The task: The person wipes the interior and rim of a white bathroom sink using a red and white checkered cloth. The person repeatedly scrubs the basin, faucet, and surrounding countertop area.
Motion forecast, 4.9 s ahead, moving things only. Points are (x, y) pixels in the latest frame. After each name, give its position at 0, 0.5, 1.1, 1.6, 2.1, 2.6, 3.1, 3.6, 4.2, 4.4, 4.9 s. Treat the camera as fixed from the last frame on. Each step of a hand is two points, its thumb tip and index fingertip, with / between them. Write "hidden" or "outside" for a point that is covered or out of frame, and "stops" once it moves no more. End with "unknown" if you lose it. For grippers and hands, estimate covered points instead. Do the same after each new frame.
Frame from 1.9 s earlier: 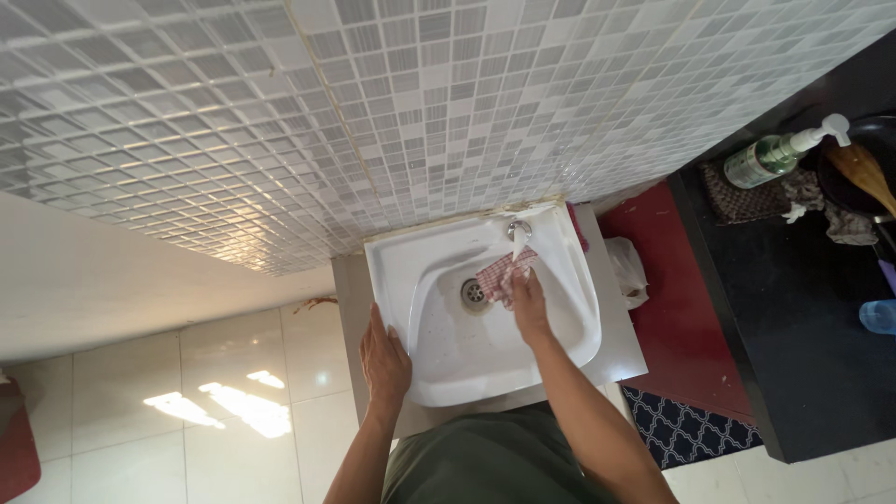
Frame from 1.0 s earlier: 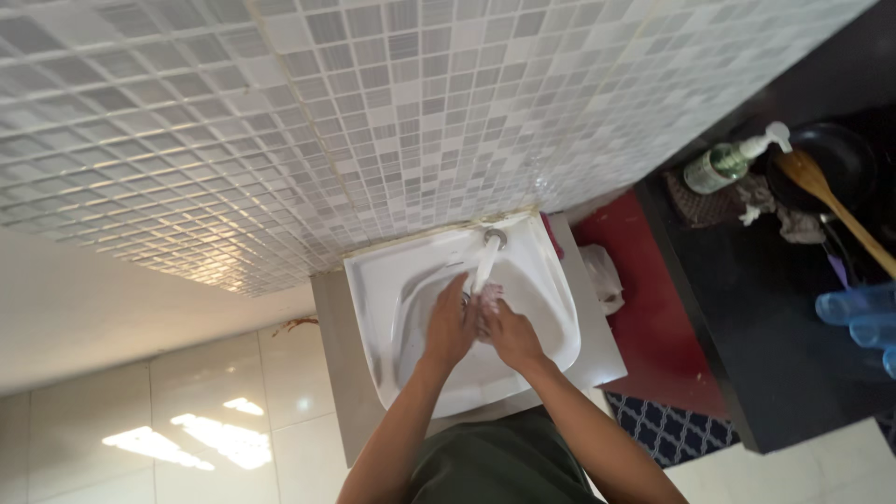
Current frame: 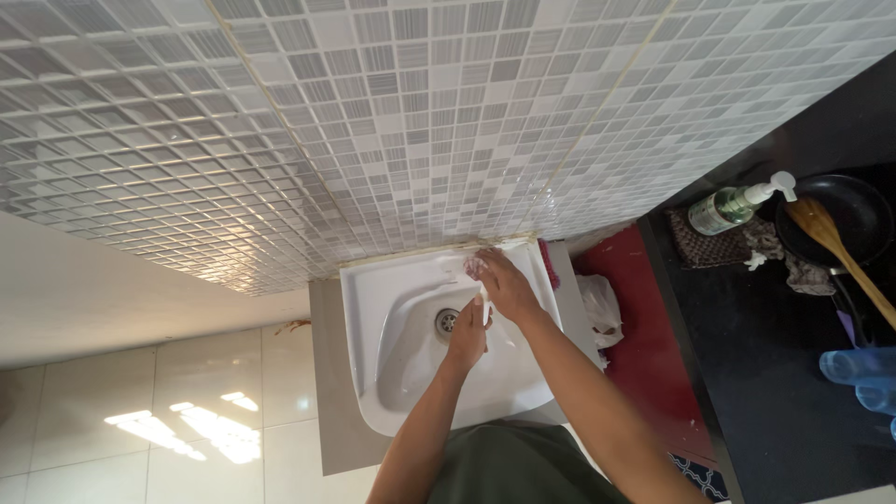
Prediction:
red and white checkered cloth: (477, 266) (534, 253) (532, 269) (533, 272) (523, 251) (528, 260) (532, 279) (539, 304) (543, 316) (547, 323) (526, 258)
white swivel faucet spout: (484, 297) (491, 279) (499, 262) (497, 261) (493, 262) (491, 259) (492, 260) (493, 263) (494, 268) stops
left hand: (478, 297)/(493, 310) (495, 297)/(483, 290) (495, 286)/(492, 256) (488, 288)/(491, 255) (488, 286)/(489, 254) (486, 286)/(488, 252) (486, 286)/(489, 252) (484, 287)/(489, 254) (478, 293)/(483, 258) stops
right hand: (485, 272)/(479, 254) (520, 274)/(518, 246) (512, 304)/(511, 273) (523, 296)/(518, 267) (508, 276)/(509, 240) (521, 288)/(521, 256) (522, 306)/(522, 274) (536, 337)/(532, 304) (542, 350)/(537, 316) (548, 356)/(541, 327) (514, 284)/(511, 253)

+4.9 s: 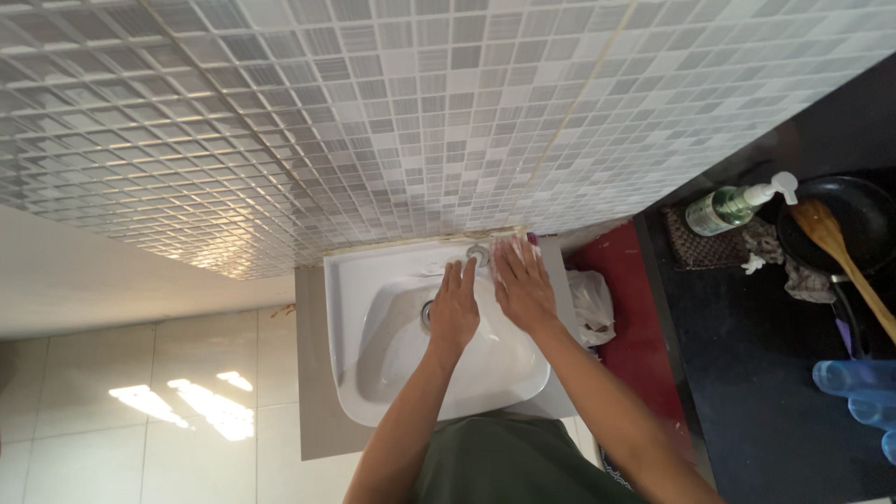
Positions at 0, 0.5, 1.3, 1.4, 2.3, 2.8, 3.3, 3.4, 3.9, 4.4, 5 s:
red and white checkered cloth: (514, 255) (532, 273) (506, 246) (507, 256) (501, 254) (507, 240) (524, 247) (531, 229) (516, 236) (523, 269) (497, 245)
right hand: (501, 281)/(499, 250) (524, 304)/(523, 270) (489, 273)/(488, 243) (496, 285)/(491, 253) (508, 291)/(489, 257) (499, 269)/(491, 237) (522, 273)/(511, 242) (519, 260)/(517, 227) (497, 266)/(502, 236) (522, 300)/(518, 275) (490, 273)/(487, 243)

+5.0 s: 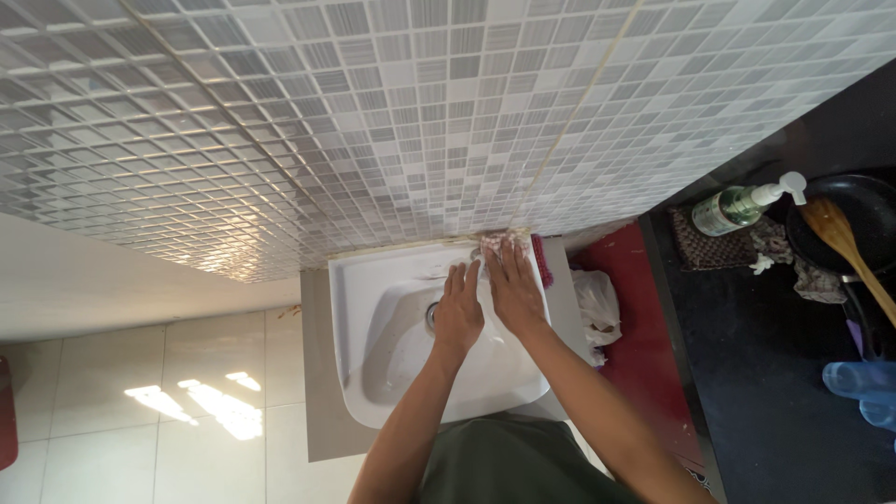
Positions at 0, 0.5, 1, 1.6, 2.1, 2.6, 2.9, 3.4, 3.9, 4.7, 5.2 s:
red and white checkered cloth: (501, 251) (513, 248) (518, 261) (530, 314) (535, 340) (528, 340) (500, 368) (490, 368) (382, 395) (357, 381) (346, 317)
white swivel faucet spout: (475, 269) (473, 272) (472, 272) (470, 282) (457, 282) (460, 293) stops
left hand: (465, 302)/(474, 262) (465, 301)/(473, 262) (465, 301)/(471, 261) (471, 306)/(461, 275) (449, 306)/(443, 282) (453, 324)/(445, 313) (433, 349)/(427, 331) (391, 379)/(400, 364) (339, 387)/(347, 370) (380, 400)/(362, 367) (360, 334)/(343, 302)
right hand: (494, 279)/(491, 248) (500, 275)/(497, 244) (501, 289)/(497, 255) (528, 342)/(512, 312) (527, 369)/(519, 338) (525, 370)/(515, 340) (479, 380)/(482, 354) (478, 376)/(475, 359) (371, 423)/(373, 388) (398, 389)/(397, 353) (395, 401)/(394, 372)

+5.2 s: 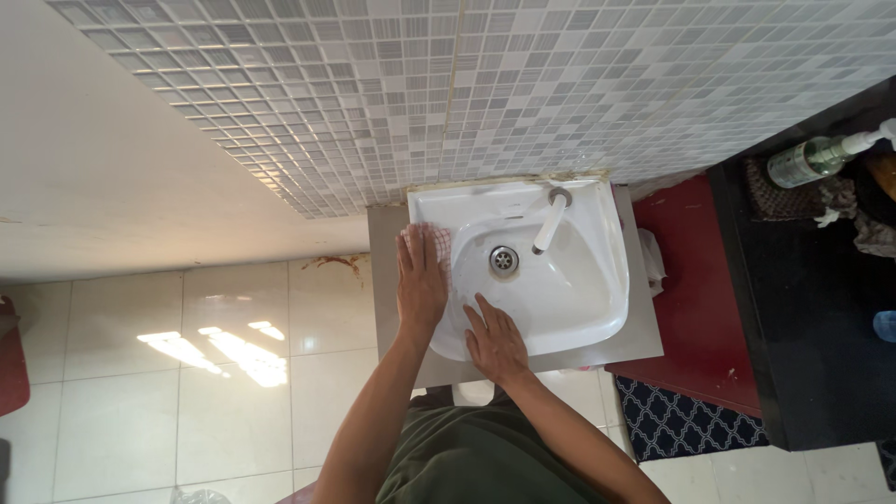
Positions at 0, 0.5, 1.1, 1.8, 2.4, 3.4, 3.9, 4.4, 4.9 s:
red and white checkered cloth: (428, 248) (429, 270) (432, 250) (429, 208) (442, 238) (484, 209) (464, 228) (522, 209) (520, 209)
left hand: (441, 265)/(427, 232) (447, 288)/(432, 257) (452, 272)/(435, 236) (455, 222)/(430, 192) (455, 258)/(439, 222) (475, 229)/(488, 197) (462, 258)/(468, 224) (513, 223)/(537, 204) (506, 225)/(533, 204)
right hand: (469, 333)/(469, 305) (471, 334)/(468, 310) (473, 333)/(470, 318) (536, 300)/(540, 293) stops

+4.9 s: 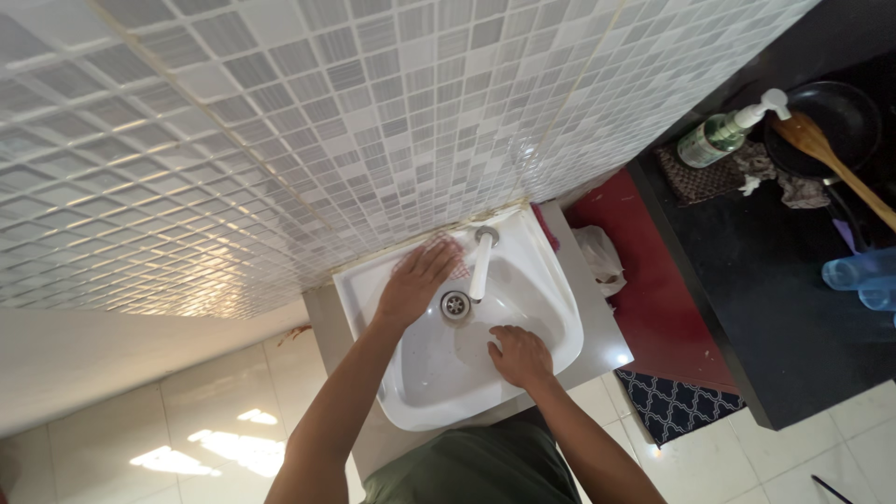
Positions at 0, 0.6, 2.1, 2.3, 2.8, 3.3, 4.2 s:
red and white checkered cloth: (444, 259) (403, 353) (449, 352) (438, 381) (492, 355) (455, 355) (535, 345)
left hand: (434, 278)/(455, 251) (411, 365)/(409, 334) (466, 360)/(452, 335) (457, 398)/(445, 368) (511, 359)/(491, 334) (431, 384)/(425, 355) (430, 383)/(427, 362)
right hand: (492, 345)/(494, 332) (491, 343)/(493, 331) (495, 346)/(495, 341) (497, 350)/(497, 345) (513, 332)/(505, 320) (441, 380)/(434, 363) (519, 369)/(516, 346)

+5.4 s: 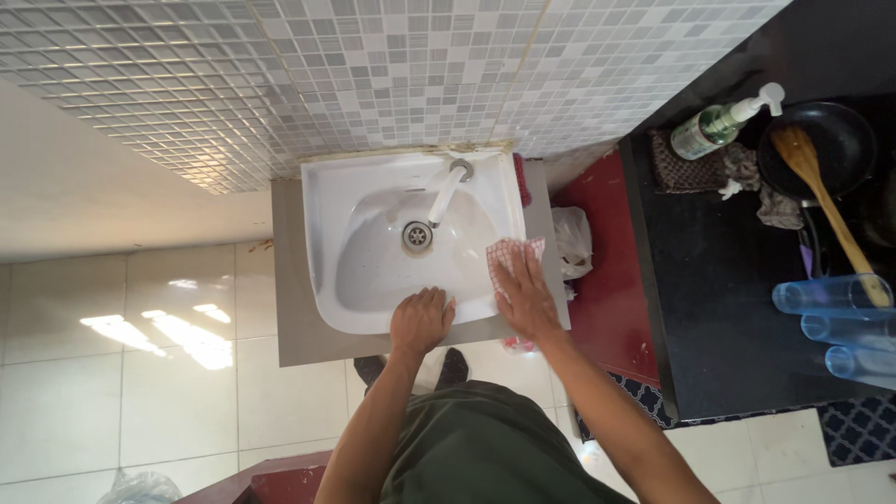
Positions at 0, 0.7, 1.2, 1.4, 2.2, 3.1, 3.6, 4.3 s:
red and white checkered cloth: (515, 263) (445, 300) (456, 301) (380, 301) (320, 251) (320, 244) (318, 200) (336, 202)
left hand: (450, 302)/(440, 301) (394, 316)/(383, 303) (356, 321)/(348, 288) (348, 324)/(341, 287) (336, 287)/(321, 255) (330, 276)/(318, 241) (341, 219)/(314, 189) (358, 226)/(344, 189)
right hand: (498, 295)/(495, 261) (425, 317)/(430, 291) (439, 305)/(446, 288) (369, 313)/(381, 291) (341, 303)/(344, 262) (346, 317)/(357, 292) (415, 306)/(419, 289) (426, 303)/(430, 289)

